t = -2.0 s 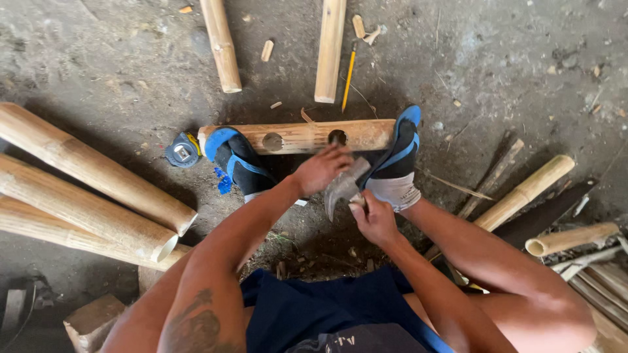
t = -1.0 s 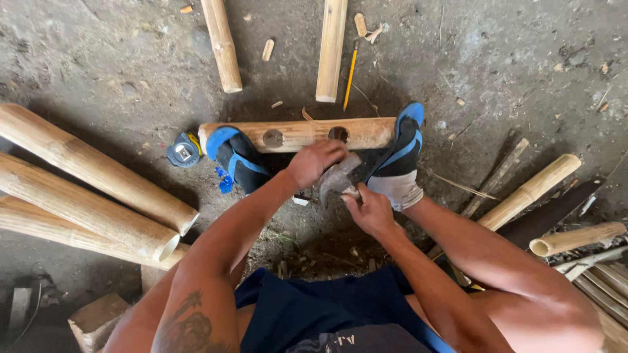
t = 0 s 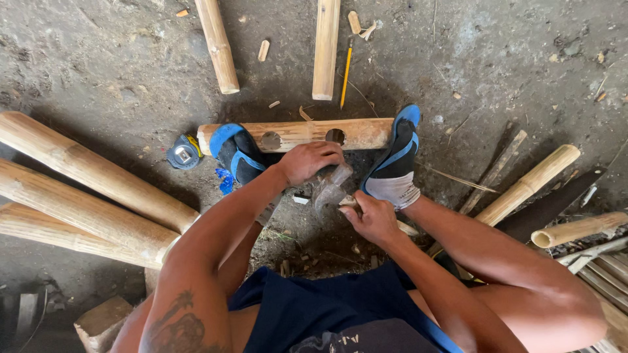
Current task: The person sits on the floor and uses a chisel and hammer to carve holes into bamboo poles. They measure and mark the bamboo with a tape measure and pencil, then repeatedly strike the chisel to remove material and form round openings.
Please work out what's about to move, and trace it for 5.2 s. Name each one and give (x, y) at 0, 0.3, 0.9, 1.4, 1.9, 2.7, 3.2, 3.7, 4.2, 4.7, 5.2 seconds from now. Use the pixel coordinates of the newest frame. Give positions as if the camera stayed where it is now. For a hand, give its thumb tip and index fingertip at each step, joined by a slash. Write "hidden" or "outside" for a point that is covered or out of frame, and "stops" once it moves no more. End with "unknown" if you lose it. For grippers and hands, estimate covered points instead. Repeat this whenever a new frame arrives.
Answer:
claw hammer with wooden handle: (339, 194) (335, 188) (328, 196) (328, 178) (342, 189) (358, 201) (353, 190) (360, 173) (372, 184) (369, 189) (365, 169)
short dark chisel: (325, 175) (326, 166) (317, 169) (319, 144) (322, 113) (342, 176) hidden hidden hidden hidden hidden
left hand: (318, 173)/(338, 161) (325, 165)/(341, 154) (317, 163)/(332, 164) (314, 164)/(334, 159) (333, 124)/(328, 94) (328, 171)/(354, 169) (340, 174)/(361, 157) (340, 167)/(361, 144) (363, 169)/(373, 151) (350, 170)/(367, 150) (355, 163)/(364, 138)
right hand: (340, 208)/(355, 203) (333, 200)/(349, 196) (331, 211)/(345, 203) (329, 196)/(342, 191) (342, 201)/(354, 198) (359, 216)/(372, 210) (353, 205)/(366, 200) (359, 185)/(367, 182) (370, 197)/(376, 193) (365, 199)/(373, 194) (363, 182)/(370, 179)

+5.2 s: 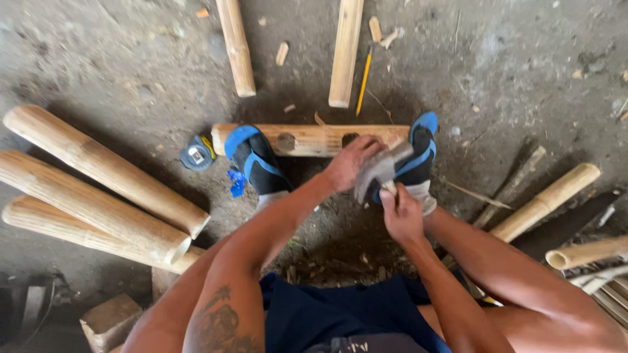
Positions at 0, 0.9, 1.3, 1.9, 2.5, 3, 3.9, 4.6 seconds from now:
claw hammer with wooden handle: (386, 178) (371, 199) (357, 198) (354, 178) (397, 150) (421, 146) (542, 188) (456, 119)
short dark chisel: hidden (345, 172) (341, 168) (318, 99) (294, 93) (305, 73) stops
thin bamboo pole: (346, 49) (346, 49) (346, 49) (346, 49) (346, 49) outside (373, 117) (390, 124)
left hand: (376, 172)/(388, 147) (336, 176)/(358, 159) (340, 170)/(356, 157) (333, 95)/(314, 85) (339, 74)/(332, 45) (377, 69)/(347, 26) (388, 130)/(371, 86) (401, 139)/(385, 93)
right hand: (384, 192)/(391, 188) (375, 217)/(384, 215) (363, 214)/(377, 209) (357, 197)/(366, 195) (388, 160)/(393, 162) (411, 158)/(412, 161) (509, 188)/(517, 172) (445, 146)/(463, 140)

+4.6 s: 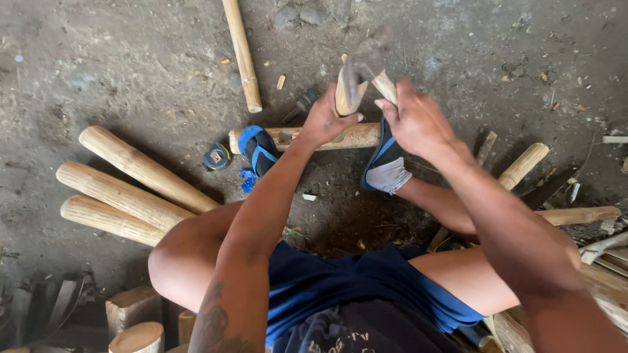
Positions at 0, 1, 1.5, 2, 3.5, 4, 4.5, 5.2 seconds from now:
claw hammer with wooden handle: (385, 86) (358, 196) stops
bamboo pole with two holes: (292, 138) (292, 138) (292, 138) (292, 138) (372, 48) (407, 78) (370, 78) (242, 131)
thin bamboo pole: (347, 96) (364, 97) (349, 91) (343, 39) (330, 31) stops
left hand: (361, 116)/(347, 87) (383, 97)/(374, 75) (363, 98)/(366, 75) (345, 92)/(342, 82) (374, 103)/(342, 37) (371, 116)/(375, 109) (353, 137)/(346, 115) (193, 124)/(193, 124)
right hand: (385, 109)/(398, 108) (337, 115)/(349, 90) (318, 113)/(332, 90) (345, 87)/(341, 82) (351, 119)/(368, 75) (377, 94)/(382, 85) (398, 96)/(371, 85) (294, 177)/(291, 142)

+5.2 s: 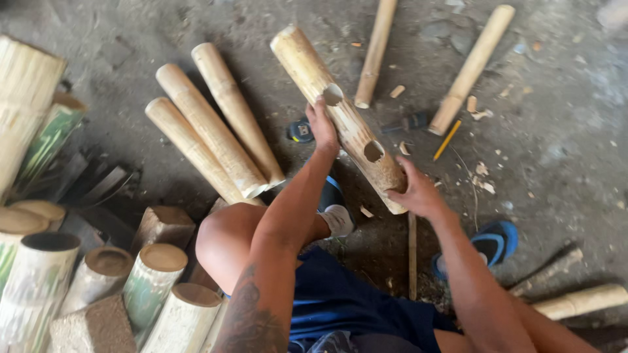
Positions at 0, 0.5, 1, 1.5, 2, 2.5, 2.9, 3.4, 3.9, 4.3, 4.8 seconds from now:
bamboo pole with two holes: (345, 120) (282, 93) (266, 72) stops
thick plain bamboo pole: (211, 130) (211, 130) (211, 130) (211, 130) (211, 128) (223, 100) (344, 67) (552, 86) (458, 150) (422, 185) (417, 189)
yellow pencil: (447, 140) (447, 140) (447, 140) (447, 140) (447, 140) (447, 140) (447, 140) (447, 140) (447, 140) (447, 140) (457, 156)
left hand: (318, 98)/(313, 95) (319, 111)/(287, 117) (238, 115)/(211, 101) (210, 153)/(193, 162) (233, 146)/(199, 152) (246, 120)/(228, 124) (361, 147)/(311, 107) (450, 188)/(445, 128) (430, 178)/(454, 137) (409, 179)/(435, 165) (405, 177)/(425, 165)
right hand: (387, 196)/(399, 160) (323, 142)/(328, 116) (302, 149)/(304, 143) (297, 171)/(295, 167) (301, 169)/(298, 164) (311, 155)/(309, 147) (355, 125)/(375, 92) (461, 153)/(499, 135) (482, 203)/(486, 192) (512, 196)/(517, 191) (459, 176)/(460, 159)

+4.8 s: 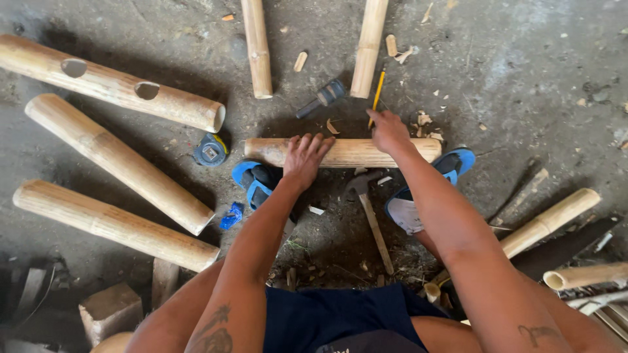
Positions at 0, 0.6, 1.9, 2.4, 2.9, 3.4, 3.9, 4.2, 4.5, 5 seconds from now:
blue tape measure: (210, 151) (216, 145) (295, 156) (245, 162) (238, 160) (234, 162) (221, 163) (228, 163) (276, 163) (303, 169)
yellow pencil: (377, 96) (342, 121) (455, 140) (448, 136) (378, 148) (363, 140) (384, 144) (383, 157) (375, 150) (384, 173)
left hand: (316, 158)/(333, 137) (226, 153)/(194, 143) (333, 150)/(315, 130) (270, 154)/(251, 141) (244, 156)/(243, 143) (247, 153)/(241, 146) (225, 158)/(215, 149) (241, 156)/(225, 146) (292, 152)/(282, 140) (324, 151)/(318, 146)
right hand: (375, 131)/(370, 110) (329, 143)/(325, 138) (449, 143)/(449, 146) (444, 145)/(444, 153) (363, 147)/(363, 141) (350, 150)/(352, 137) (371, 135)/(366, 133) (373, 146)/(372, 133) (373, 158)/(371, 143) (367, 157)/(367, 150)

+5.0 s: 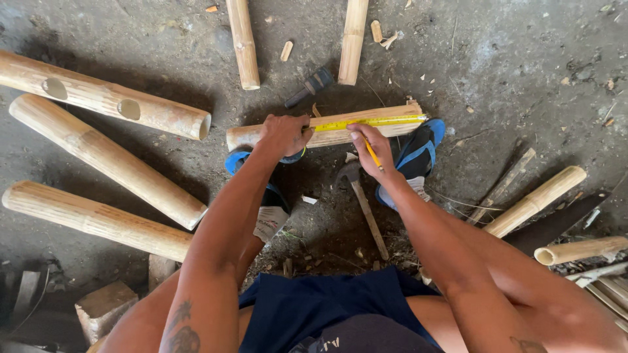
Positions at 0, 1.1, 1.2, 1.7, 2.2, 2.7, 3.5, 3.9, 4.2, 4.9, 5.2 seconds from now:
blue tape measure: (292, 153) (302, 157) (302, 157) (289, 158) (199, 167) (209, 163) (281, 164) stops
yellow pencil: (373, 154) (359, 143) (358, 144) (385, 131) (340, 130) (342, 132) (366, 132) (362, 132) (360, 134) (396, 107) (374, 109)
left hand: (311, 131)/(305, 127) (309, 132)/(298, 132) (309, 133)/(298, 133) (313, 137)/(305, 135) (212, 144)/(198, 141) (223, 140)/(208, 132) (293, 136)/(277, 128) stops
right hand: (352, 134)/(352, 127) (334, 136)/(337, 134) (335, 136)/(337, 134) (378, 120)/(379, 111) (321, 127)/(325, 124) (323, 126)/(327, 124) (345, 123)/(346, 120) (342, 123)/(343, 119) (343, 123)/(344, 119) (369, 110)/(367, 110) (349, 121)/(354, 118)

